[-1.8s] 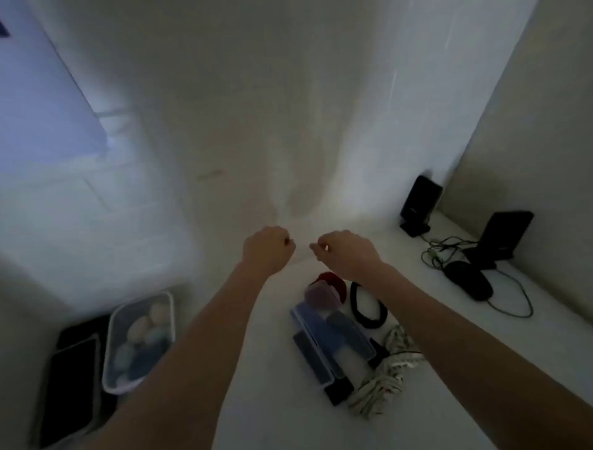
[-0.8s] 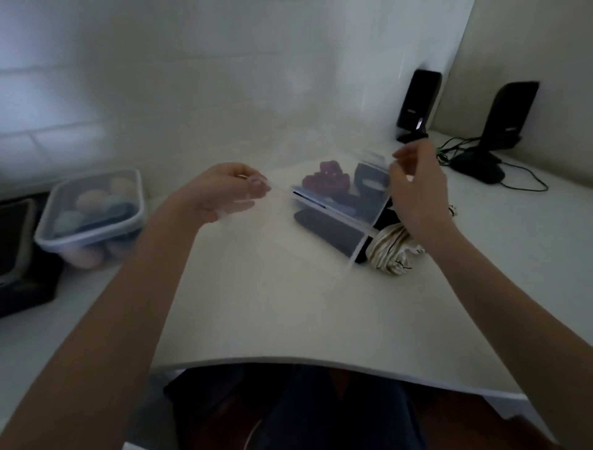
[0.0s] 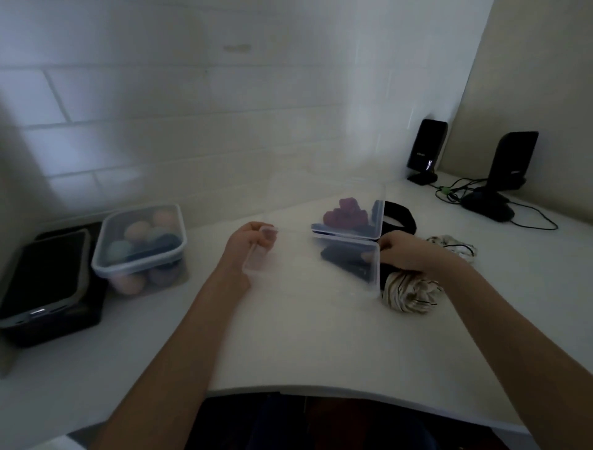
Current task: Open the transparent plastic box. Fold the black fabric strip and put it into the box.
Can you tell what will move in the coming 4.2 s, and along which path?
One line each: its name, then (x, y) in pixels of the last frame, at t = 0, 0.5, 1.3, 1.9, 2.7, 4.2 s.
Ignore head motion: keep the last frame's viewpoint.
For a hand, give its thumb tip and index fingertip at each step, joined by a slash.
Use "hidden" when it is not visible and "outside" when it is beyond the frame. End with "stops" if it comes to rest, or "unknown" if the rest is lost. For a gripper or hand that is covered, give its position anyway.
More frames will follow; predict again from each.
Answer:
transparent plastic box with hinged lid: (315, 255) (322, 258) (341, 258) stops
black fabric strip: (357, 262) (409, 235) (315, 207) (326, 203) (312, 215) (318, 226)
left hand: (269, 247)/(272, 233) (264, 250)/(265, 231) (311, 212)/(310, 197) (319, 206)/(327, 193) (299, 188)/(316, 203) (314, 212)/(312, 232)
right hand: (361, 255)/(379, 264) (396, 213)/(392, 199) (317, 213)/(332, 188) (332, 193)/(324, 193) (314, 230)/(305, 210) (326, 206)/(330, 207)

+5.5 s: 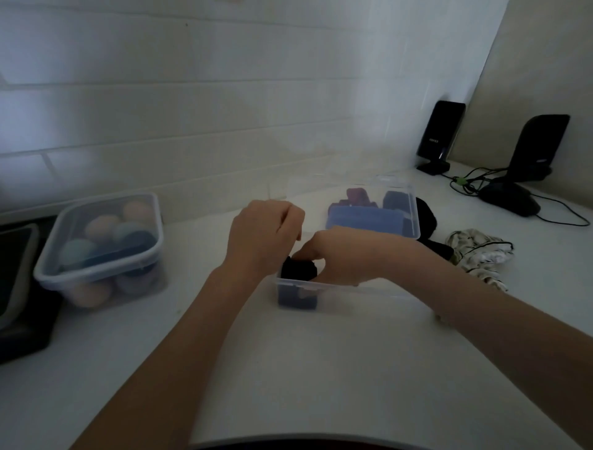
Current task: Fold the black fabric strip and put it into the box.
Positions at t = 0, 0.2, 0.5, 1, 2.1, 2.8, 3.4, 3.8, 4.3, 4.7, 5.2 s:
black fabric strip: (438, 250) (438, 250) (438, 250) (433, 252) (412, 187) (398, 209) (381, 199) (392, 194) (367, 204) (374, 197) (372, 224)
left hand: (293, 208)/(297, 233) (290, 209)/(294, 233) (289, 205)/(294, 233) (289, 205)/(298, 235) (374, 179)/(385, 182) (371, 222)/(394, 224) (394, 239)/(387, 206) (376, 207)/(370, 205) (343, 192)/(366, 192) (361, 210)/(378, 198) (358, 235)/(380, 227)
right hand: (291, 272)/(294, 270) (300, 267)/(291, 251) (405, 161)/(400, 168) (406, 256)/(404, 232) (420, 181)/(411, 133) (421, 168)/(419, 168) (370, 203)/(367, 194) (379, 194)/(376, 177) (361, 233)/(355, 203) (374, 197)/(375, 215) (373, 207)/(376, 178)

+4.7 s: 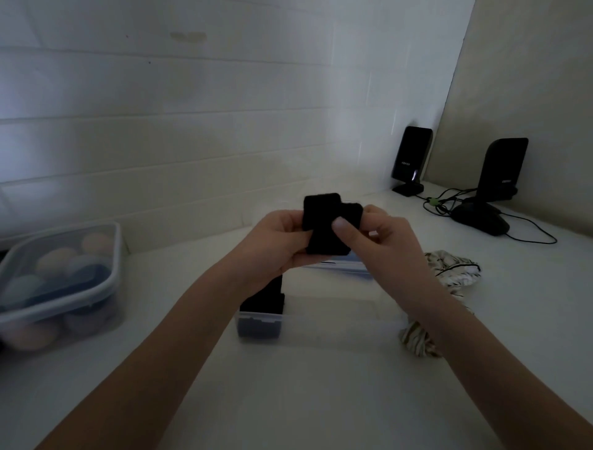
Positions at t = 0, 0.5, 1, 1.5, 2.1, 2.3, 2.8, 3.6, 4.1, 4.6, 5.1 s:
black fabric strip: (330, 224) (330, 251) (314, 278) (317, 316) (322, 256) (320, 241) (297, 251) (319, 236) (322, 248) (319, 248) (327, 262)
left hand: (322, 236)/(338, 224) (320, 261)/(343, 253) (309, 279)/(315, 244) (271, 292)/(283, 280) (305, 229)/(294, 238) (308, 209)/(319, 228) (303, 227)/(311, 233) (310, 249)/(327, 232) (320, 243)/(329, 230) (317, 255)/(330, 238) (289, 240)/(305, 239)
right hand: (331, 224)/(336, 241) (331, 233)/(333, 204) (316, 259)/(315, 254) (316, 263)/(315, 264) (323, 248)/(317, 244) (314, 251)/(300, 228) (307, 276)/(284, 251) (319, 225)/(331, 228) (318, 236)/(327, 224) (313, 239)/(319, 225) (319, 242)/(335, 231)

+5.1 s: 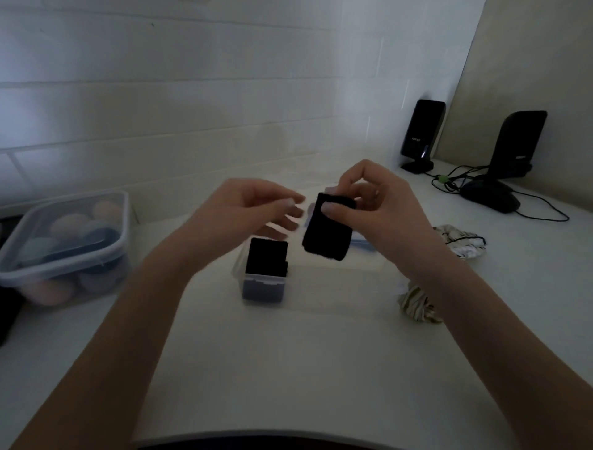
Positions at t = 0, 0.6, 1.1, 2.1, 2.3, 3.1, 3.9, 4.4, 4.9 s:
black fabric strip: (329, 226) (295, 277) (294, 281) (288, 281) stops
black fabric strip: (392, 207) (392, 207) (392, 207) (392, 207) (392, 207) (387, 203) (306, 205) (289, 200) (324, 215)
left hand: (292, 206)/(308, 204) (272, 268)/(288, 260) (270, 266)/(289, 262) (277, 272)/(285, 264) (279, 262)/(284, 256) (282, 221)/(287, 223) (290, 212)/(298, 179) (284, 203)/(291, 180) (307, 232)/(316, 221)
right hand: (322, 208)/(338, 197) (300, 257)/(292, 256) (294, 271)/(292, 263) (287, 272)/(291, 271) (294, 257)/(289, 245) (385, 204)/(388, 215) (307, 178)/(293, 166) (311, 161)/(285, 189) (323, 162)/(313, 179)

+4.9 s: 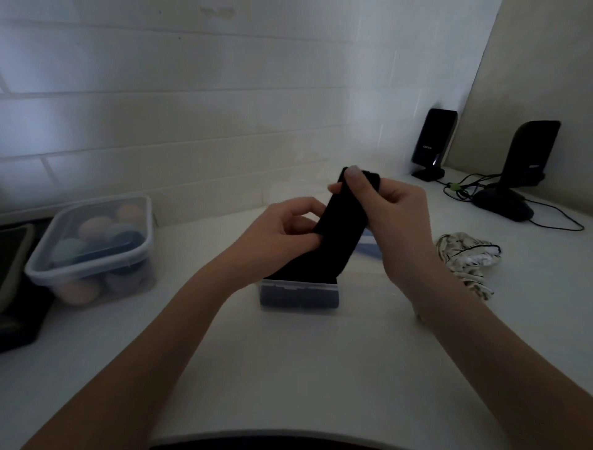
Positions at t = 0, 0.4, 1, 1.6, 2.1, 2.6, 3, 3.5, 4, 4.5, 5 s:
black fabric strip: (345, 221) (351, 222) (336, 206) (328, 200) (329, 197) (296, 206) (313, 209) (322, 219) (364, 258) (351, 284) (353, 286)
left hand: (327, 237)/(337, 227) (356, 248)/(355, 216) (338, 215)/(338, 215) (330, 219)/(322, 207) (323, 218)/(284, 210) (276, 182)/(300, 193) (307, 221)/(320, 207) (312, 228)/(330, 219) (316, 220)/(321, 228) (325, 240)/(321, 247) (326, 243)/(321, 252)
right hand: (345, 171)/(334, 186) (362, 162)/(346, 175) (332, 186)/(332, 170) (327, 190)/(321, 183) (333, 182)/(330, 176) (303, 241)/(287, 218) (309, 205)/(315, 197) (320, 203)/(314, 190) (353, 242)/(362, 233) (342, 260)/(339, 261) (345, 278)/(341, 276)

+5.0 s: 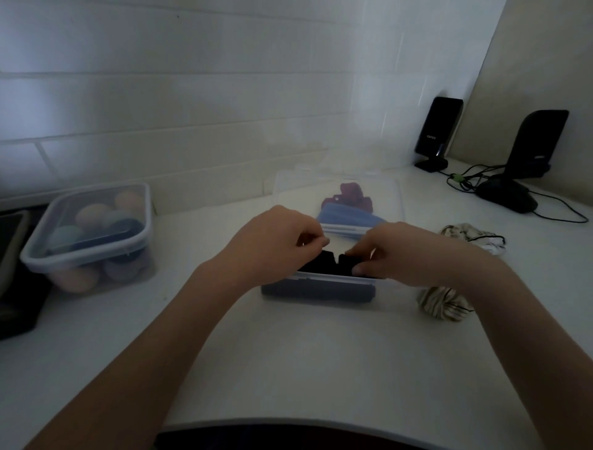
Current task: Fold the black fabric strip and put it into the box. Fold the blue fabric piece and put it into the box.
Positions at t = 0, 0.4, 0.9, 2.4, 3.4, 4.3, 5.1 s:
blue fabric band: (350, 220) (350, 220) (350, 220) (395, 212) (407, 173) (379, 186) (401, 194)
left hand: (329, 232)/(323, 242) (329, 244)/(329, 246) (332, 251)/(331, 254) (320, 220)/(322, 228) (410, 202)/(395, 160) (358, 175)/(378, 169) (376, 206)/(381, 183)
right hand: (348, 268)/(343, 267) (342, 282)/(330, 271) (331, 287)/(323, 271) (411, 196)/(409, 197) (400, 162)/(411, 107) (382, 184)/(372, 157) (389, 167)/(371, 188)

